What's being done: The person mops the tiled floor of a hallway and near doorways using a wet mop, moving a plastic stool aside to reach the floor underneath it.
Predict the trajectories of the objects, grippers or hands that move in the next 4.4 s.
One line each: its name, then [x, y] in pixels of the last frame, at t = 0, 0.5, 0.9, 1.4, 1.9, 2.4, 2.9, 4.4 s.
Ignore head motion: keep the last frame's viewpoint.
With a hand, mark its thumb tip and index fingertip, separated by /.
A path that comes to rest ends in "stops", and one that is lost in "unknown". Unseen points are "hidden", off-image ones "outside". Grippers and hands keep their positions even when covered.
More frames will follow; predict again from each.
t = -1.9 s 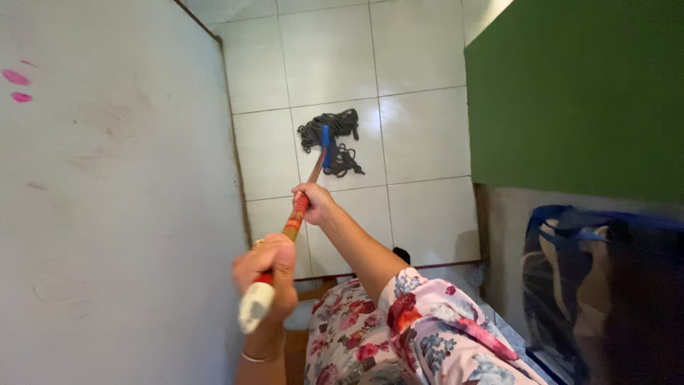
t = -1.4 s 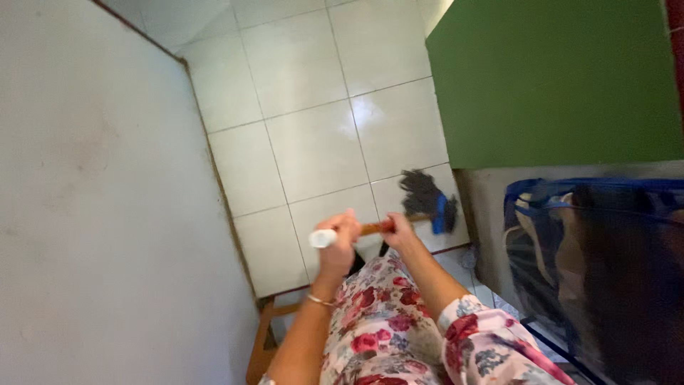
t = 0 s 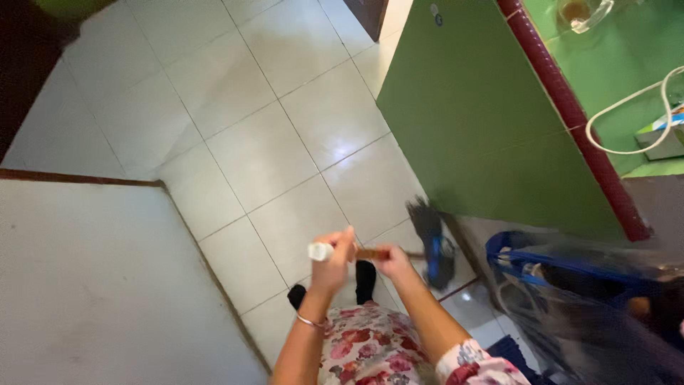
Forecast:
string mop with blue head and orange handle: [410, 256] [315, 188] [306, 196] [300, 205] [319, 244] [368, 320] [303, 305] [400, 295]
left hand: [349, 230]/[348, 256] [241, 235]/[248, 262] [245, 231]/[238, 257] [217, 259]/[216, 287] [260, 309]/[258, 335] [295, 372]/outside outside [338, 337]/[323, 312]
right hand: [379, 244]/[383, 243] [297, 198]/[306, 198] [300, 199]/[308, 203] [288, 214]/[296, 214] [303, 233]/[310, 237] [340, 299]/[345, 298] [288, 272]/[292, 275] [467, 353]/[461, 335]

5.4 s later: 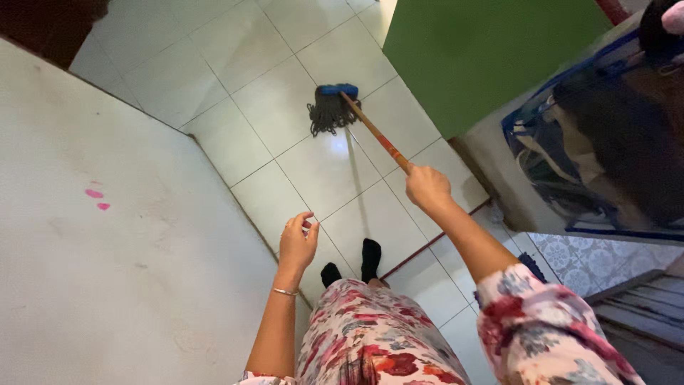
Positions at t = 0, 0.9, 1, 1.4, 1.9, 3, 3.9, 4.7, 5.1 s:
string mop with blue head and orange handle: [369, 125] [353, 155] [342, 157] [321, 164] [343, 197] [364, 193] [247, 166] [242, 110] [182, 32]
left hand: [318, 225]/[312, 216] [375, 231]/[356, 193] [363, 218]/[345, 195] [305, 217]/[307, 229] [312, 184]/[302, 208] [339, 187]/[338, 204] [248, 204]/[249, 222] [172, 66]/[185, 90] [150, 29]/[159, 43]
right hand: [409, 178]/[412, 172] [359, 177]/[354, 186] [342, 174]/[339, 183] [312, 192]/[316, 195] [330, 204]/[337, 210] [353, 204]/[358, 207] [257, 192]/[262, 192] [261, 130]/[265, 128] [214, 81]/[218, 80]

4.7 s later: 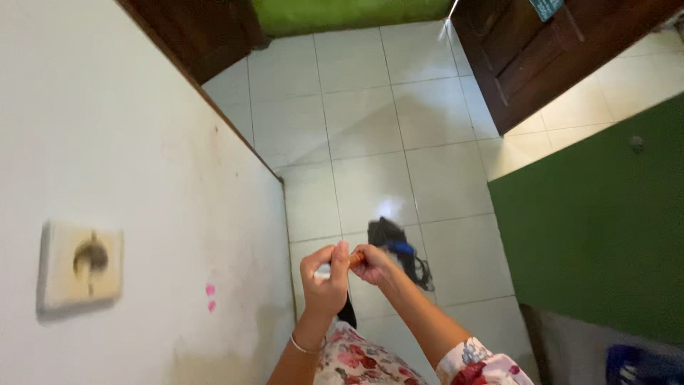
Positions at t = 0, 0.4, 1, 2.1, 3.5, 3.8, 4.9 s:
string mop with blue head and orange handle: [363, 257] [341, 154] [351, 67] [376, 13] outside outside outside
left hand: [345, 245]/[343, 269] [336, 188]/[337, 202] [366, 78]/[363, 91] [377, 48]/[374, 48] [376, 9]/outside outside outside
right hand: [356, 250]/[362, 252] [335, 182]/[339, 183] [345, 104]/[348, 105] [417, 42]/[411, 42] [389, 19]/[390, 27] outside outside

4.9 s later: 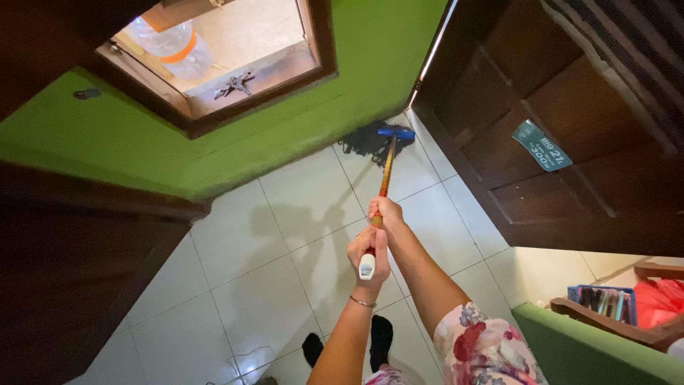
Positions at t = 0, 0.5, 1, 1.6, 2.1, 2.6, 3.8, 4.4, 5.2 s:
string mop with blue head and orange handle: [385, 184] [384, 242] [371, 218] [437, 371] [352, 295] [393, 375] outside outside outside
left hand: [381, 232]/[374, 252] [355, 271]/[341, 292] [355, 261]/[340, 279] [399, 348]/[381, 366] [346, 374]/outside outside outside outside outside
right hand: [371, 199]/[380, 202] [358, 254]/[364, 259] [351, 223]/[358, 230] [403, 341]/[407, 345] [334, 289]/[341, 293] [366, 344]/[371, 349] outside outside outside

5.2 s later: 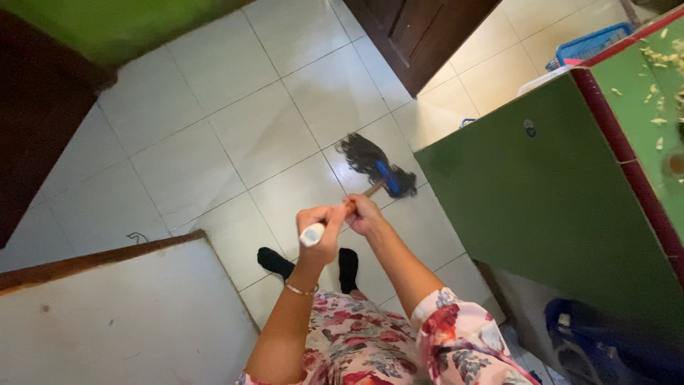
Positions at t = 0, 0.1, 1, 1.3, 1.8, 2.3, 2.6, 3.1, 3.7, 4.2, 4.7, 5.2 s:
string mop with blue head and orange handle: [369, 192] [387, 204] [389, 189] [398, 193] [408, 206] [409, 241] [377, 227] [336, 205] [372, 259] [357, 275] outside [450, 305]
left hand: [339, 207]/[329, 231] [359, 202]/[350, 222] [360, 220]/[361, 229] [380, 226]/[370, 244] [387, 251]/[377, 267] [384, 219]/[370, 239] [347, 239]/[329, 261] [326, 240]/[321, 262] [299, 249]/[305, 270] outside outside outside
right hand: [345, 197]/[351, 200] [364, 201]/[369, 204] [369, 198]/[373, 201] [379, 205]/[383, 207] [387, 217]/[389, 219] [382, 228]/[390, 235] [350, 227]/[354, 231] [318, 212]/[325, 214] [341, 246]/[342, 250] [343, 256]/[349, 256] [365, 341]/[356, 344] [459, 327]/[460, 325]

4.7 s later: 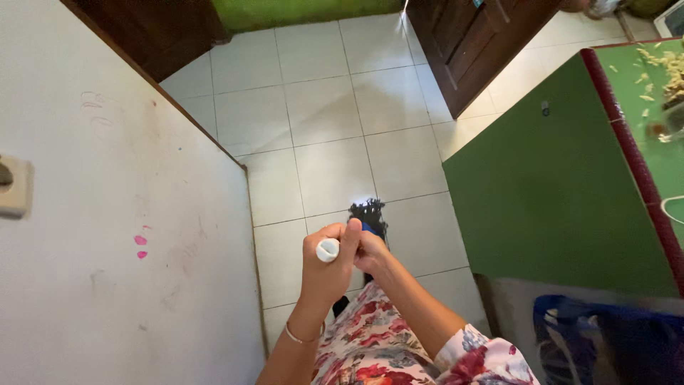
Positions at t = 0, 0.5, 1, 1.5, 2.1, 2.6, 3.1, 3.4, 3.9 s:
string mop with blue head and orange handle: [362, 229] [425, 220] [450, 222] [426, 176] [447, 240] [414, 188] [424, 184] [466, 217] [516, 190]
left hand: [355, 221]/[351, 253] [421, 284]/[413, 250] [436, 270]/[432, 257] [398, 272]/[392, 261] [426, 257]/[421, 246] [395, 266]/[390, 256] [389, 254]/[383, 243] [428, 241]/[423, 229] [449, 235]/[443, 223]
right hand: [349, 226]/[341, 230] [430, 240]/[430, 241] [497, 274]/[494, 264] [448, 217]/[450, 222] [498, 282]/[490, 273] [449, 233]/[445, 224] [470, 237]/[456, 220] [532, 234]/[516, 227] [604, 141]/[605, 142]

